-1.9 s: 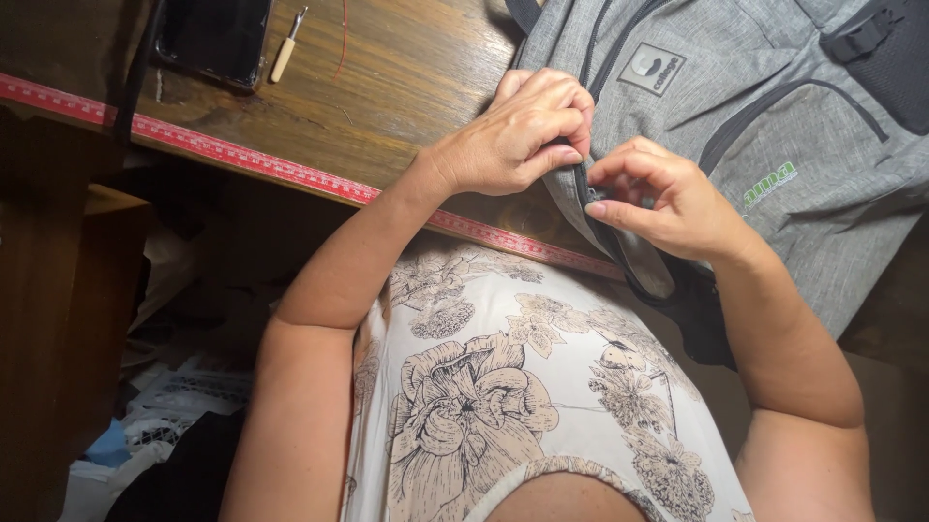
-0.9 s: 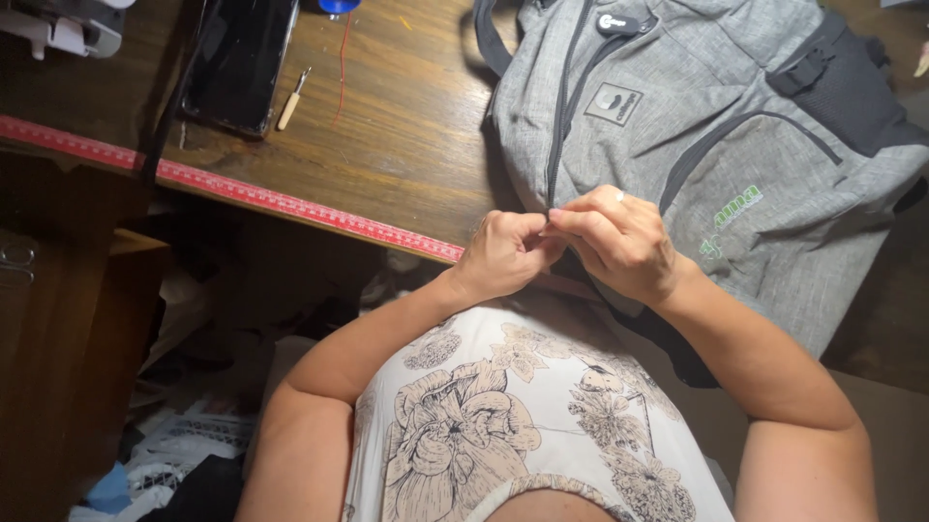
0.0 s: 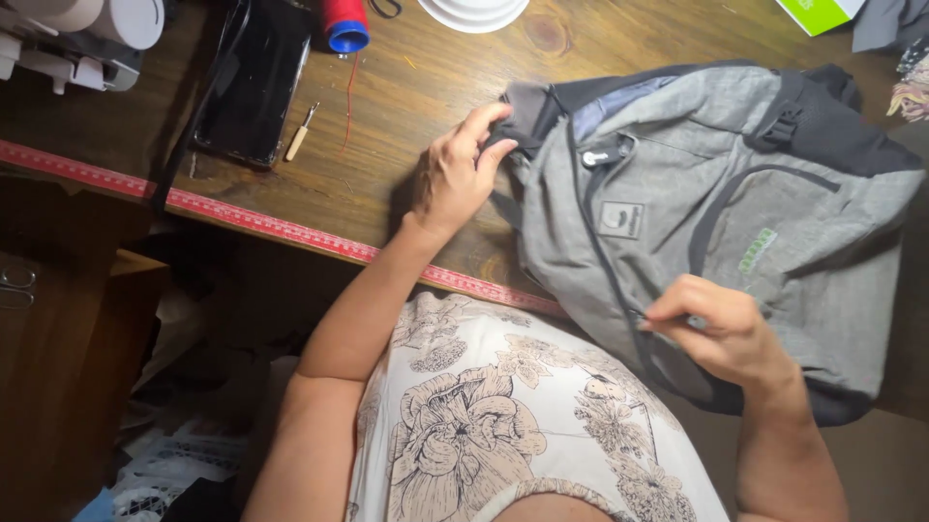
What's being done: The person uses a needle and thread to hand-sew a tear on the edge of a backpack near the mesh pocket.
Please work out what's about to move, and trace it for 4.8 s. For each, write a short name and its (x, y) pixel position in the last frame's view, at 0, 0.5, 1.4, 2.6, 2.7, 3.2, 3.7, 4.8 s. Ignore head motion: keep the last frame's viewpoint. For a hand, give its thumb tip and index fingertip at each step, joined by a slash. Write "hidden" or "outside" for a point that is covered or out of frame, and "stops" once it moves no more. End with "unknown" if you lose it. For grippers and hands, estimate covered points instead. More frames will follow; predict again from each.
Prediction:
gray backpack: (726, 220) (764, 241) (764, 256) (823, 273) (808, 268) (752, 255) (742, 248) (744, 250)
left hand: (511, 146)/(504, 109) (543, 228)/(523, 223) (557, 263)/(570, 245) (618, 262)/(601, 233) (618, 244)/(578, 220) (558, 235)/(566, 226) (557, 229)/(539, 233) (573, 262)/(578, 257)
right hand: (650, 325)/(654, 318) (602, 222)/(614, 196) (640, 271)/(633, 273) (798, 338)/(778, 329) (755, 320)/(745, 304) (650, 265)/(668, 249) (610, 262)/(608, 264) (618, 262)/(610, 257)

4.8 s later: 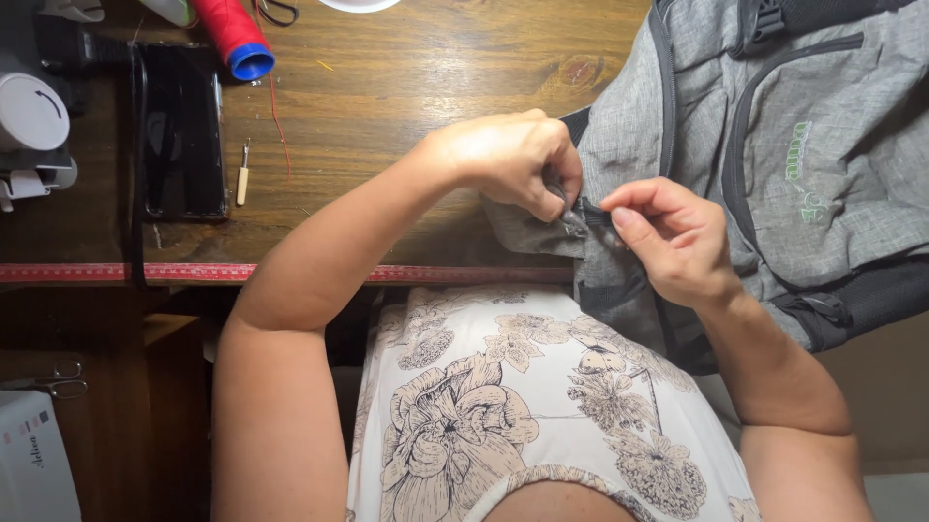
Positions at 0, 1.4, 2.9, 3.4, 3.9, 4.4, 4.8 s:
left hand: (559, 221)/(567, 214) (561, 228)/(552, 228) (553, 237)/(577, 225) (562, 241)/(553, 240) (553, 217)/(557, 215) (540, 245)/(550, 169) (527, 232)/(509, 211)
right hand: (612, 210)/(603, 206) (639, 196)/(656, 207) (590, 215)/(593, 219) (581, 218)/(583, 218) (577, 212)/(578, 214) (564, 216)/(566, 208) (573, 229)/(589, 221)

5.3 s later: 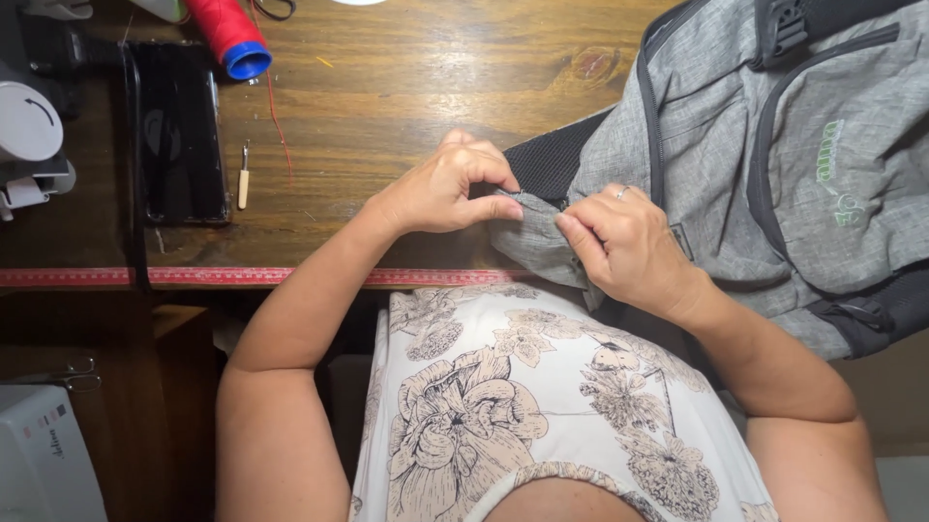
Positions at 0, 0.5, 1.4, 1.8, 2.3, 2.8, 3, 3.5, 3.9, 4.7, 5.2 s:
left hand: (528, 219)/(514, 204) (530, 226)/(521, 198) (528, 239)/(509, 214) (534, 241)/(536, 193) (529, 231)/(529, 180) (532, 224)/(526, 157) (532, 225)/(522, 197) (538, 223)/(530, 201) (531, 225)/(518, 210) (528, 223)/(521, 203) (531, 207)/(534, 194)
right hand: (562, 217)/(563, 227) (544, 228)/(543, 211) (547, 226)/(550, 225) (547, 224)/(554, 232) (547, 218)/(550, 216) (525, 179)/(527, 189) (536, 185)/(537, 194) (541, 182)/(550, 184) (541, 158)/(552, 156) (532, 168)/(536, 171) (530, 169)/(543, 178)

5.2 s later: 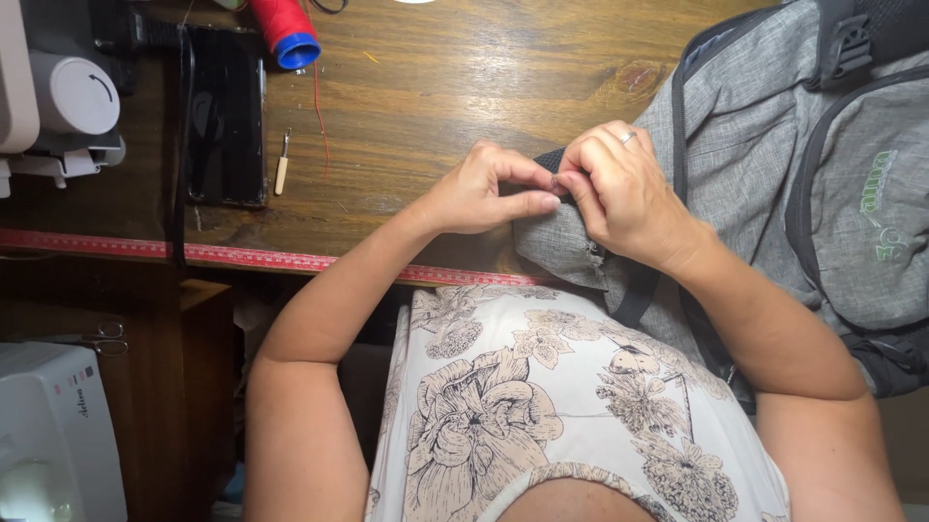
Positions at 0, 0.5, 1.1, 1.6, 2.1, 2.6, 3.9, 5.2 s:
sewing needle with thread: hidden hidden (549, 161) (548, 166) (547, 171) (546, 176) (563, 203) (555, 184)
left hand: (558, 210)/(561, 197) (547, 181)/(561, 171) (524, 123)/(534, 132) (552, 109)/(551, 125) (533, 112)/(536, 116) (544, 179)/(547, 179) (551, 212)/(555, 196) (540, 188)/(534, 191)
right hand: (560, 172)/(572, 181) (564, 171)/(567, 178) (562, 168)/(557, 168) (545, 193)/(546, 190) (544, 191)/(540, 188) (551, 176)/(547, 170) (573, 210)/(568, 205) (582, 169)/(587, 188)

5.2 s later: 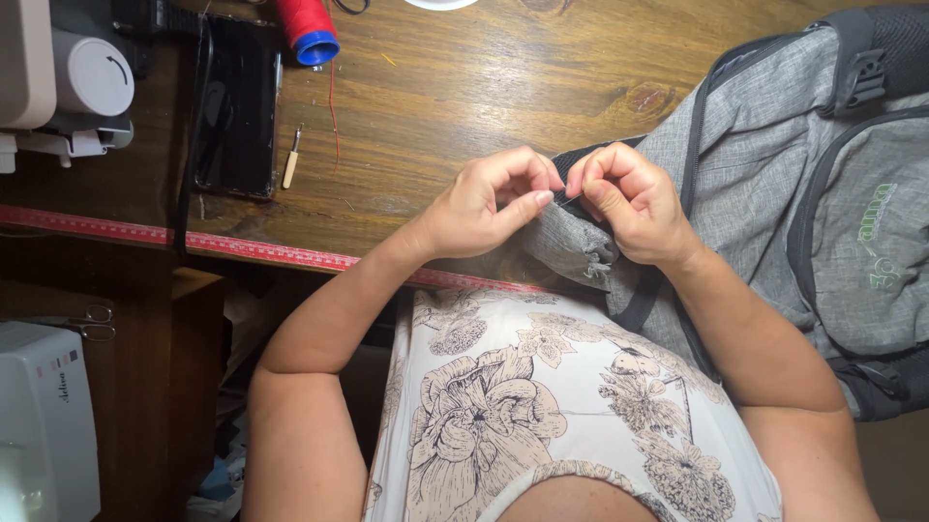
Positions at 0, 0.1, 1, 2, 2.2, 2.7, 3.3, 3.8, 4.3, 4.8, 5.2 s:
sewing needle with thread: (560, 190) hidden hidden (532, 206) (534, 212) (542, 215) (542, 212) (542, 209) (535, 205) (543, 214) (544, 216)
left hand: (548, 192)/(542, 195) (546, 179)/(545, 185) (544, 202)/(532, 203) (531, 210)/(528, 215) (527, 212)/(524, 216) (527, 216)/(528, 219) (532, 217)/(525, 221) (532, 209)/(535, 206) (529, 194)/(531, 202) (536, 204)/(540, 210) (536, 209)/(541, 211)
right hand: (587, 176)/(590, 195) (591, 179)/(595, 198) (578, 199)/(585, 208) (539, 200)/(540, 200) (539, 219)/(539, 215) (548, 209)/(553, 209) (544, 205)/(523, 196) (545, 200)/(548, 209) (550, 200)/(549, 211) (548, 214)/(544, 203) (554, 209)/(552, 212)

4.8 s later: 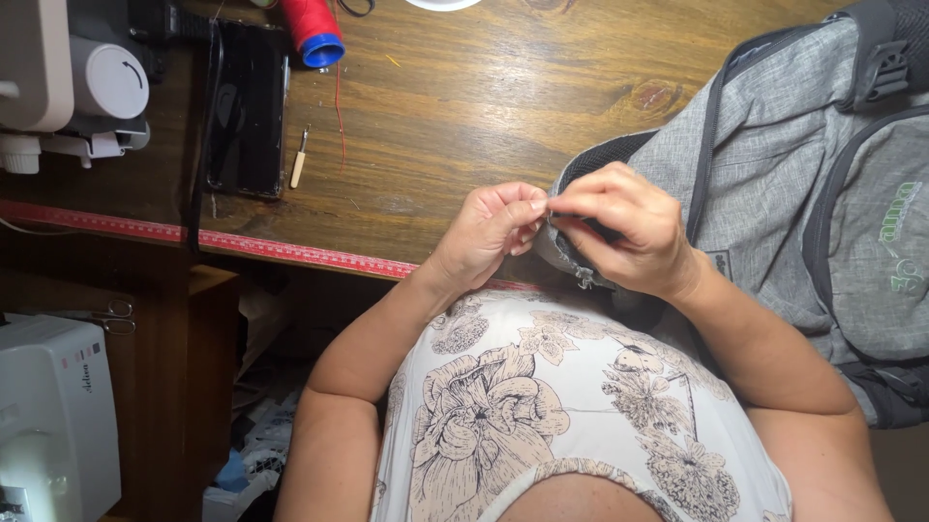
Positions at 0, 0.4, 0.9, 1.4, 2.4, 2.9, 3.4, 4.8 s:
sewing needle with thread: (550, 213) (551, 215) (570, 213) (581, 213) (578, 214) (573, 220) hidden hidden
left hand: (544, 203)/(548, 209) (543, 208)/(549, 211) (532, 214)/(536, 218) (534, 218)/(534, 231) (539, 207)/(537, 221) (535, 230)/(532, 237) (551, 222)/(561, 203) (538, 220)/(530, 231)
right hand: (554, 213)/(549, 202) (560, 208)/(557, 211) (583, 197)/(586, 209) (602, 208)/(604, 222) (594, 202)/(595, 216) (586, 208)/(589, 214) (539, 199)/(541, 201) (544, 212)/(544, 217)

